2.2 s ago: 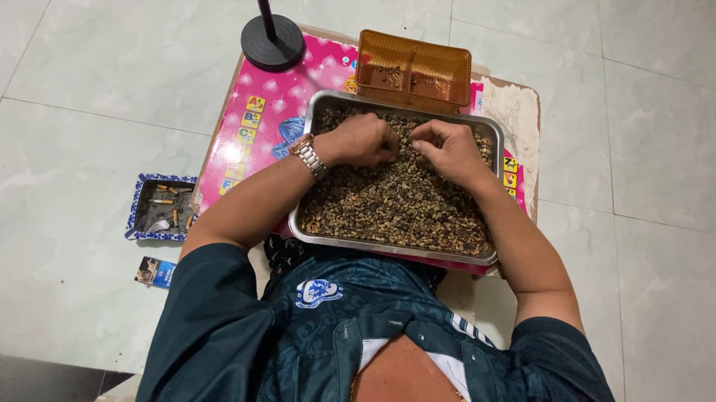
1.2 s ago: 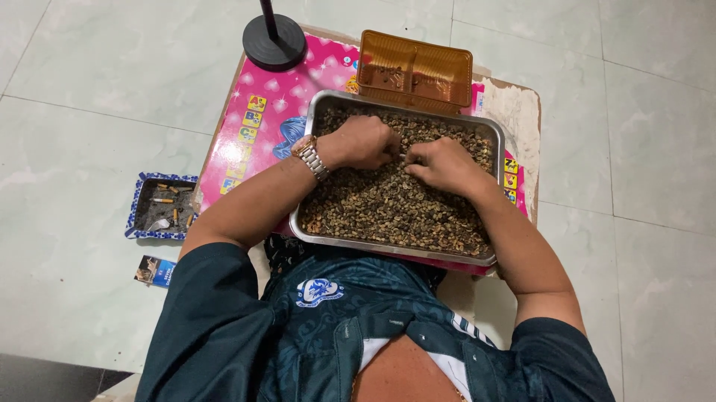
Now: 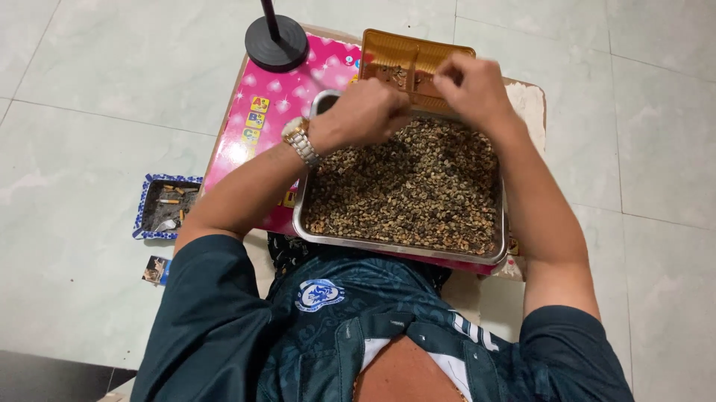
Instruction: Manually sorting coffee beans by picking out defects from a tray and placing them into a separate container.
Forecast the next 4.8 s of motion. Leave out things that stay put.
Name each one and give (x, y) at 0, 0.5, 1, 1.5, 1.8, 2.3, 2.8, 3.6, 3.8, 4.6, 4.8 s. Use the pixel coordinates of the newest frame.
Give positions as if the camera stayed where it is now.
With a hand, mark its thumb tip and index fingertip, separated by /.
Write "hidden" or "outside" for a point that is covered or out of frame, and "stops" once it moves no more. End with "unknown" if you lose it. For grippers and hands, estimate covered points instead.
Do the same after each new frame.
left hand: (404, 113)/(398, 121) (380, 102)/(366, 102) (374, 201)/(382, 170) (348, 213)/(360, 167) (360, 196)/(372, 158) (388, 141)/(389, 140) (398, 143)/(394, 140) (391, 146)/(393, 144) (400, 145)/(393, 139) (394, 147)/(391, 145) (404, 113)/(393, 125)
right hand: (443, 80)/(439, 81) (415, 147)/(411, 129) (406, 205)/(400, 177) (448, 246)/(444, 183) (427, 207)/(418, 156) (414, 142)/(406, 131) (409, 161)/(410, 150) (412, 147)/(415, 154) (410, 148)/(414, 152) (410, 161)/(411, 158) (411, 151)/(413, 148)

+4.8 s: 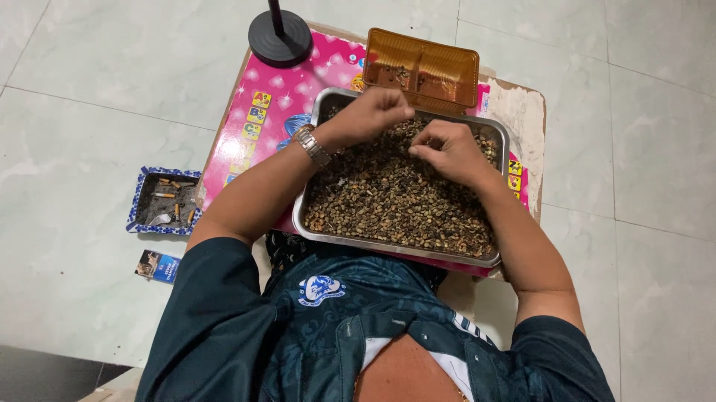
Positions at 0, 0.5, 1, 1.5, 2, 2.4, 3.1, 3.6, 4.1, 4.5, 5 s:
left hand: (410, 110)/(399, 122) (410, 98)/(389, 123) (392, 152)/(390, 145) (401, 114)/(392, 130) (392, 153)/(393, 149) (404, 120)/(403, 130) (392, 150)/(390, 150) (400, 144)/(391, 144) (401, 146)/(394, 137) (399, 147)/(389, 145) (397, 162)/(393, 152)
right hand: (414, 149)/(416, 145) (417, 149)/(420, 146) (411, 163)/(408, 145) (411, 151)/(409, 154) (412, 166)/(407, 151) (414, 155)/(415, 152) (411, 167)/(409, 158) (414, 172)/(415, 166) (424, 133)/(420, 139) (414, 155)/(414, 149) (413, 163)/(419, 162)

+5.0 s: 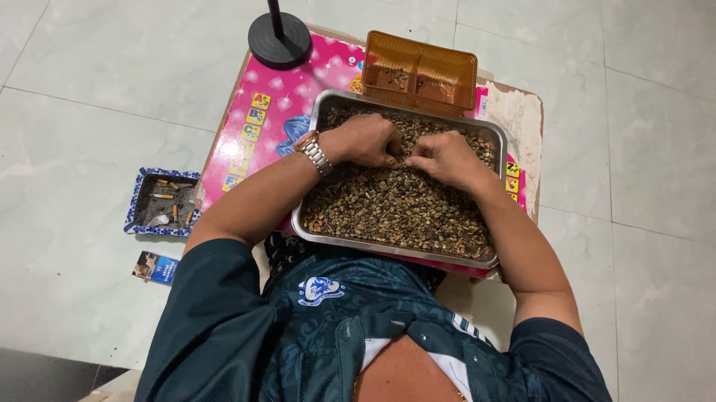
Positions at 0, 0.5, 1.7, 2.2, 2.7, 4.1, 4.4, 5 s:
left hand: (396, 164)/(392, 154) (394, 165)/(390, 154) (393, 152)/(388, 151) (405, 131)/(393, 133) (394, 164)/(397, 155) (390, 161)/(391, 157) (395, 150)/(390, 148) (391, 158)/(390, 154)
right hand: (412, 165)/(417, 164) (407, 151)/(432, 168) (412, 168)/(418, 165) (411, 154)/(431, 168) (410, 171)/(415, 167) (412, 162)/(424, 165) (405, 170)/(416, 164) (413, 156)/(421, 156)

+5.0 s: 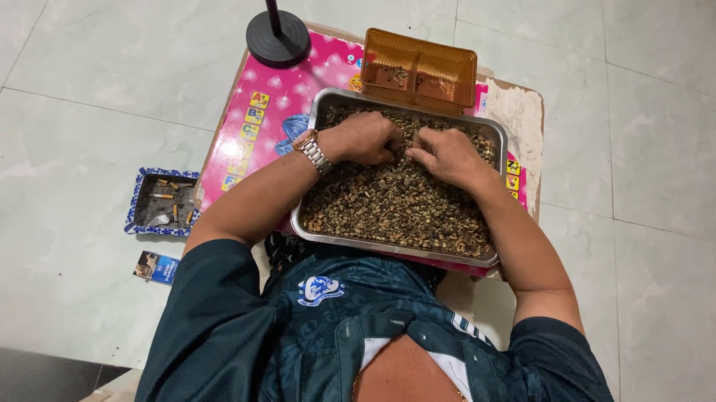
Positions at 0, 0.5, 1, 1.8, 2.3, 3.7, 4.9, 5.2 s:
left hand: (392, 156)/(390, 152) (398, 149)/(395, 143) (396, 163)/(394, 150) (393, 148)/(389, 151) (388, 151)/(383, 155) (388, 146)/(383, 154) (391, 138)/(385, 142) (395, 132)/(389, 130)

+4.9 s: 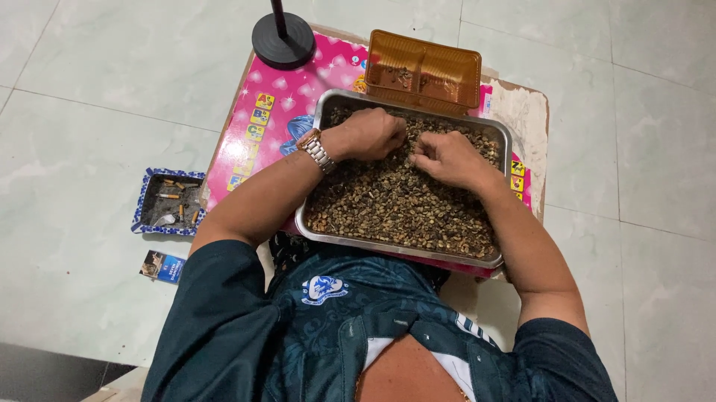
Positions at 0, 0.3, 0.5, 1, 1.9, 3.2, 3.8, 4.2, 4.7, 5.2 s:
left hand: (395, 139)/(389, 143) (399, 133)/(393, 132) (406, 130)/(398, 125) (413, 148)/(402, 149) (403, 95)/(391, 103) (398, 114)/(400, 127) (389, 150)/(389, 147) (398, 144)/(389, 145) (404, 137)/(401, 137) (389, 153)/(386, 152)
right hand: (418, 160)/(423, 159) (419, 157)/(423, 158) (423, 150)/(426, 154) (426, 150)/(432, 160) (452, 111)/(448, 115) (423, 142)/(424, 145) (413, 167)/(413, 161) (414, 158)/(416, 154) (427, 139)/(422, 139) (413, 166)/(416, 162)

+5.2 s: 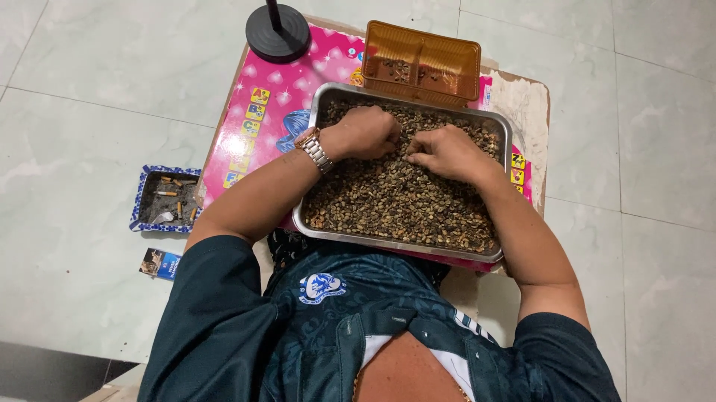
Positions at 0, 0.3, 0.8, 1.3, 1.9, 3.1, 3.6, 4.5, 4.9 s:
left hand: (388, 146)/(385, 145) (402, 126)/(397, 133) (390, 150)/(391, 146) (402, 131)/(404, 136) (392, 150)/(394, 149) (394, 151)/(388, 150) (401, 144)/(397, 142) (396, 150)/(395, 149) (395, 132)/(395, 141)
right hand: (413, 159)/(415, 154) (417, 145)/(417, 149) (410, 168)/(410, 151) (409, 164)/(410, 154) (410, 151)/(408, 150) (415, 156)/(418, 153) (414, 160)/(414, 156) (412, 156)/(417, 155) (412, 152)/(422, 151)

